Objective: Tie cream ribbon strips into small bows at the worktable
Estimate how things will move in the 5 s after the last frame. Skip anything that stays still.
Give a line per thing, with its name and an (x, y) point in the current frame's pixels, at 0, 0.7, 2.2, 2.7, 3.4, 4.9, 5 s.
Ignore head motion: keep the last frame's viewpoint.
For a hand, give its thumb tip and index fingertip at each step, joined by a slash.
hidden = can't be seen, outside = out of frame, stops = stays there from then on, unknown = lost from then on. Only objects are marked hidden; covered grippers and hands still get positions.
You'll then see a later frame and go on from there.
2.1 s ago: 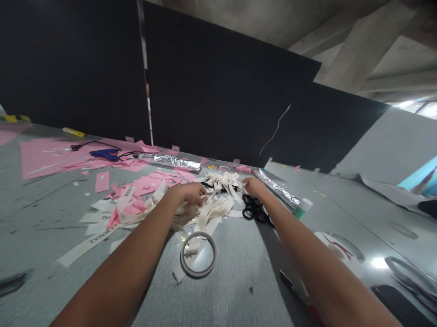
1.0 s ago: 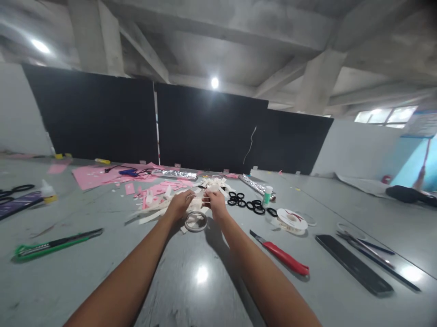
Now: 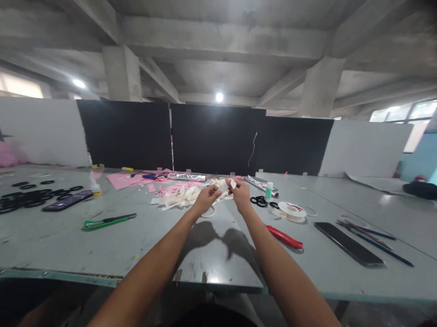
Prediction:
cream ribbon strip: (225, 186) (239, 188) (225, 193) (214, 196) (217, 197) (212, 197) (213, 197)
left hand: (222, 192)/(219, 196) (207, 194)/(208, 194) (205, 195)/(208, 193) (206, 197)/(207, 195) (215, 194)/(217, 203) (200, 184)/(200, 191) (202, 185)/(202, 191)
right hand: (227, 180)/(225, 182) (270, 176)/(266, 179) (239, 184)/(238, 187) (224, 189)/(220, 192) (223, 191)/(227, 200) (219, 189)/(219, 191) (218, 190)/(218, 192)

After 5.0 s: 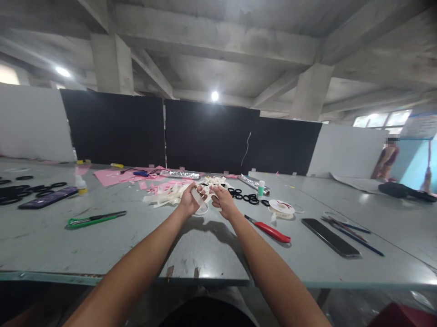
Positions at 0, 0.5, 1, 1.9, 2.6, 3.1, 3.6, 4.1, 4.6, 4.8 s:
left hand: (196, 182)/(196, 188) (205, 187)/(204, 188) (206, 192)/(205, 188) (202, 188)/(200, 191) (210, 199)/(208, 190) (210, 195)/(212, 190) (209, 193)/(207, 188) (211, 193)/(208, 189) (205, 184)/(204, 187) (207, 188)/(206, 191)
right hand: (213, 187)/(212, 190) (213, 188)/(213, 189) (213, 189)/(212, 191) (214, 189)/(215, 193) (209, 194)/(208, 197) (211, 195)/(211, 197) (207, 197)/(208, 202) (209, 200)/(206, 201) (208, 198)/(208, 199) (212, 194)/(213, 196)

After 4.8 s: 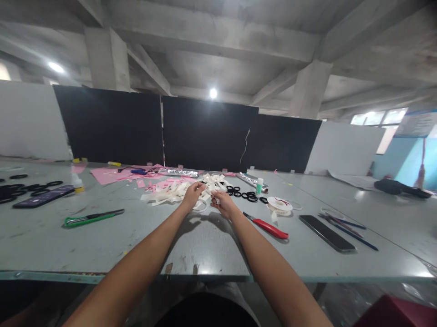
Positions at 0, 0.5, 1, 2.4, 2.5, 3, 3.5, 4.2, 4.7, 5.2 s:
left hand: (206, 185)/(205, 189) (205, 190)/(206, 189) (208, 190)/(207, 190) (202, 184)/(199, 185) (200, 183)/(197, 184) (206, 186)/(205, 187) (209, 188)/(207, 191) (216, 196)/(212, 192) (217, 199)/(212, 200) (210, 191)/(207, 192)

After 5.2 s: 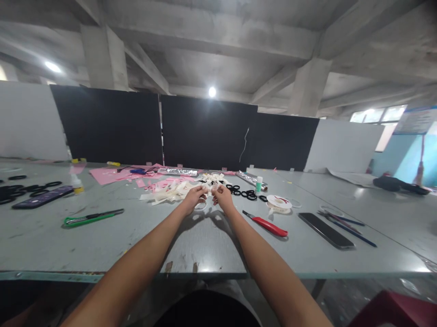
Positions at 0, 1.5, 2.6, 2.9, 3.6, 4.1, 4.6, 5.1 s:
right hand: (211, 189)/(215, 191) (213, 186)/(210, 191) (214, 185)/(215, 189) (213, 186)/(214, 190) (218, 185)/(218, 190) (216, 184)/(215, 188) (214, 186)/(213, 188) (213, 187)/(211, 188)

